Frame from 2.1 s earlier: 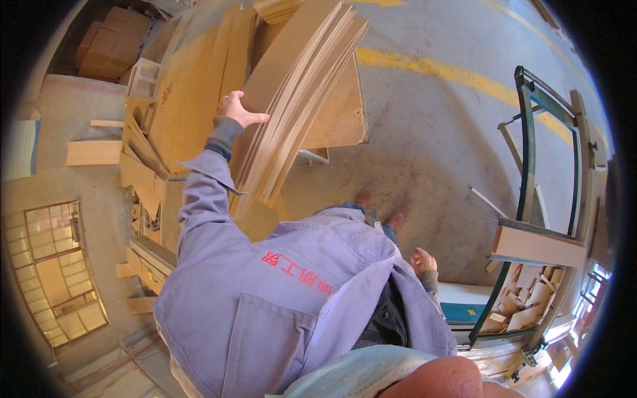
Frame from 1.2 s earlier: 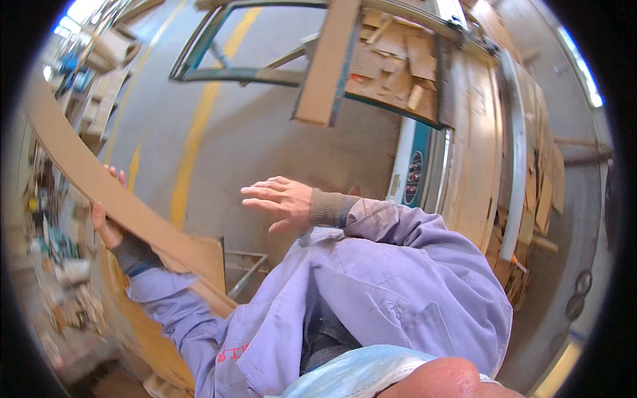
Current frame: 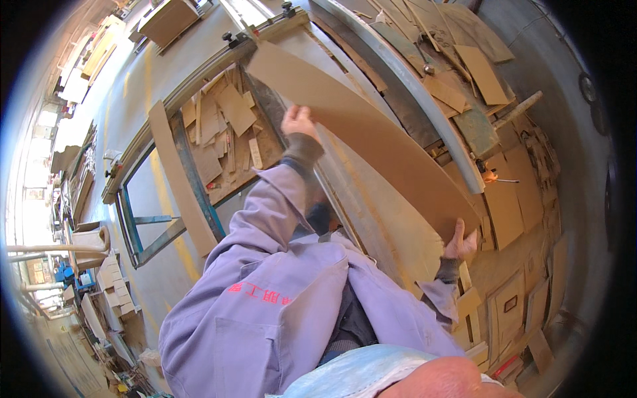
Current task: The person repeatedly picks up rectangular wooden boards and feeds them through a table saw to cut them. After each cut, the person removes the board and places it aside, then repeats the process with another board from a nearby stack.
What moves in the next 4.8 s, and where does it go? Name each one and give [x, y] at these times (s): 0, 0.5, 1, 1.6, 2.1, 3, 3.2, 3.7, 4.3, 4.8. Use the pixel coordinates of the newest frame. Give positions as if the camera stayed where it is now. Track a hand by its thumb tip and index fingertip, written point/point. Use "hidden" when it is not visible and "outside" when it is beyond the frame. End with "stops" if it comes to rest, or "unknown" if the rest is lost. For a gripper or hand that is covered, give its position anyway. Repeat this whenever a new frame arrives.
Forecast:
long brown fibreboard panel: [368, 136] [415, 138] [410, 122] [408, 113] [407, 112] [405, 110] [404, 108] [401, 103] [399, 98] [399, 96]
left hand: [306, 107]/[299, 101] [377, 108]/[374, 102] [383, 102]/[371, 91] [385, 94]/[371, 84] [385, 94]/[370, 84] [386, 93]/[370, 85] [387, 92]/[372, 85] [382, 87]/[365, 80] [378, 85]/[362, 78] [391, 101]/[373, 92]
right hand: [462, 220]/[466, 217] [465, 235]/[465, 239] [457, 220]/[467, 219] [448, 223]/[467, 214] [447, 221]/[466, 215] [447, 219]/[463, 210] [446, 217]/[462, 209] [443, 211]/[459, 205] [442, 201]/[456, 198] [446, 198]/[456, 195]

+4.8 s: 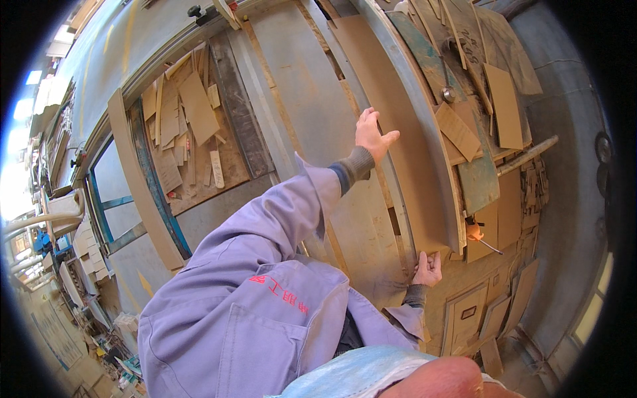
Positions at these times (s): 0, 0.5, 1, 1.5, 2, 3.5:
long brown fibreboard panel: [405, 125] [400, 116] [396, 105] [392, 97] stops
left hand: [394, 134]/[374, 113] [393, 122]/[370, 103] [386, 108]/[365, 91] [382, 96]/[361, 86] [392, 131]/[372, 111] [397, 148]/[379, 128]
right hand: [423, 253]/[436, 248] [422, 245]/[435, 239] [419, 235]/[432, 228] [417, 225]/[430, 221] [417, 224]/[429, 219] [418, 218]/[430, 214]

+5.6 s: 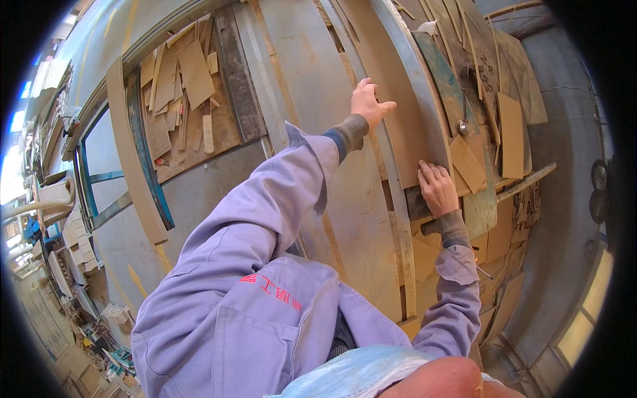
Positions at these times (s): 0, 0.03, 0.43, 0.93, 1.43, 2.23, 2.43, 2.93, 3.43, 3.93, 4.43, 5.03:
long brown fibreboard panel: [391, 78] [391, 78] [382, 63] [387, 68] [397, 82] [396, 86] [395, 85] [395, 94] [395, 96] [392, 99] [391, 107] [387, 104]
left hand: [392, 107]/[373, 89] [393, 107]/[373, 90] [394, 133]/[378, 114] [403, 136]/[384, 117] [408, 153]/[393, 136] [335, 143]/[330, 140] [331, 143]/[326, 140] [330, 143]/[325, 140] [327, 144]/[321, 141] [324, 143]/[319, 141] [322, 145]/[317, 141] [319, 145]/[314, 143]

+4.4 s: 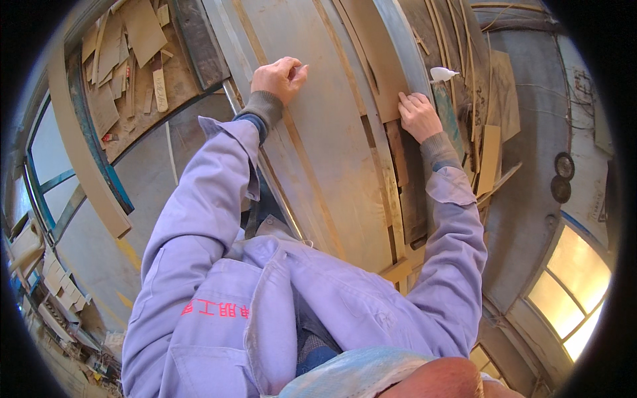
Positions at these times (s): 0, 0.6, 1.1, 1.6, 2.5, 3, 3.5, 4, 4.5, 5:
long brown fibreboard panel: [373, 35] [366, 32] outside outside outside [35, 133] [45, 163] [38, 174] [27, 202] [25, 221]
thin fibreboard offcut strip: [356, 45] [356, 45] [356, 45] [356, 45] outside outside outside hidden hidden hidden
left hand: [305, 68]/[297, 66] [301, 68]/[294, 68] [294, 67]/[287, 67] [298, 60]/[293, 58] [251, 42]/[241, 41] [88, 177]/[88, 173] [77, 196]/[84, 199] [76, 196]/[75, 200] [101, 207]/[68, 209] [102, 217]/[71, 219]
right hand: [406, 113]/[403, 104] [403, 112]/[399, 101] [396, 88]/[393, 79] [406, 52]/[394, 32] [353, 18]/[366, 18] [368, 26]/[378, 31] [402, 5]/[400, 2] unknown

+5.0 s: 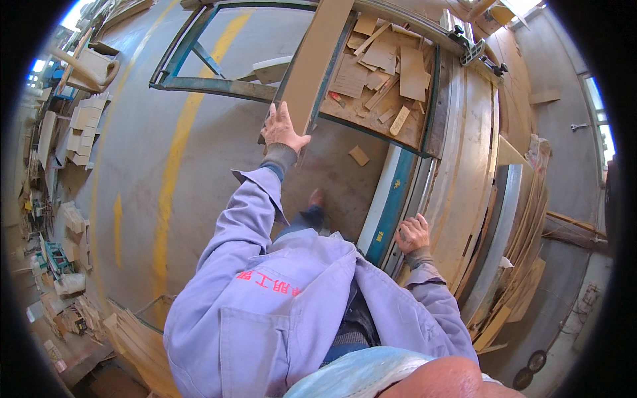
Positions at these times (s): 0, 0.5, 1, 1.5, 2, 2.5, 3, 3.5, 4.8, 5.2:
long brown fibreboard panel: [315, 55] [303, 103] [282, 155] stops
long brown fibreboard panel: hidden hidden [150, 364] [150, 364] [139, 346] [137, 335] [148, 347] [141, 345] [202, 291] [366, 240]
left hand: [303, 135]/[282, 103] [302, 153]/[271, 126] [273, 259]/[249, 243] [205, 303]/[182, 299] [159, 357]/[147, 364] [157, 346]/[147, 352] [166, 359]/[154, 363] [162, 358]/[146, 366] [161, 275]/[172, 247] [336, 234]/[351, 219]
right hand: [400, 231]/[402, 225] [389, 254]/[392, 255] [383, 265]/[391, 270] [392, 264]/[397, 259] [391, 265]/[398, 259] [387, 269]/[394, 268] [383, 286]/[387, 283] [377, 297]/[379, 291] [328, 325]/[347, 319] [396, 328]/[418, 326]

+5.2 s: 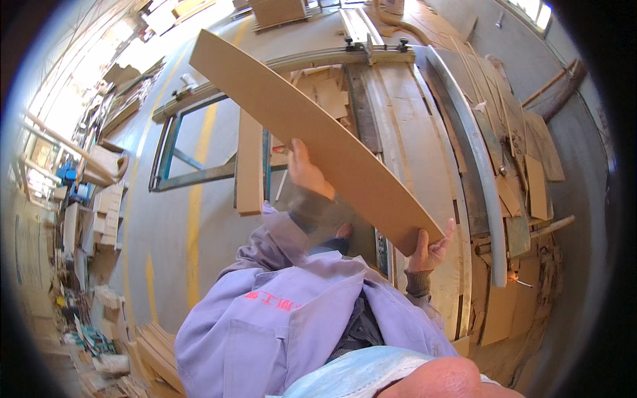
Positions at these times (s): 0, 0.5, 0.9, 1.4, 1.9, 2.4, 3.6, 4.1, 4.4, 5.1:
long brown fibreboard panel: [318, 134] [413, 179] [453, 219] [465, 220] [463, 206] [462, 202] [463, 194] [463, 190] stops
left hand: [295, 141]/[307, 135] [360, 126]/[359, 123] [432, 174]/[430, 168] [446, 180]/[442, 172] [453, 187]/[444, 170] [454, 182]/[443, 168] [458, 176]/[445, 164] [457, 170]/[444, 159] [456, 166]/[442, 156] [458, 192]/[446, 179]
right hand: [423, 231]/[445, 219] [469, 288]/[466, 289] [477, 330]/[469, 334] [474, 322]/[466, 329] [462, 308]/[479, 310] [457, 313]/[477, 310] [459, 307]/[477, 303] [459, 301]/[477, 299] [459, 298]/[477, 296] [461, 292]/[477, 291]

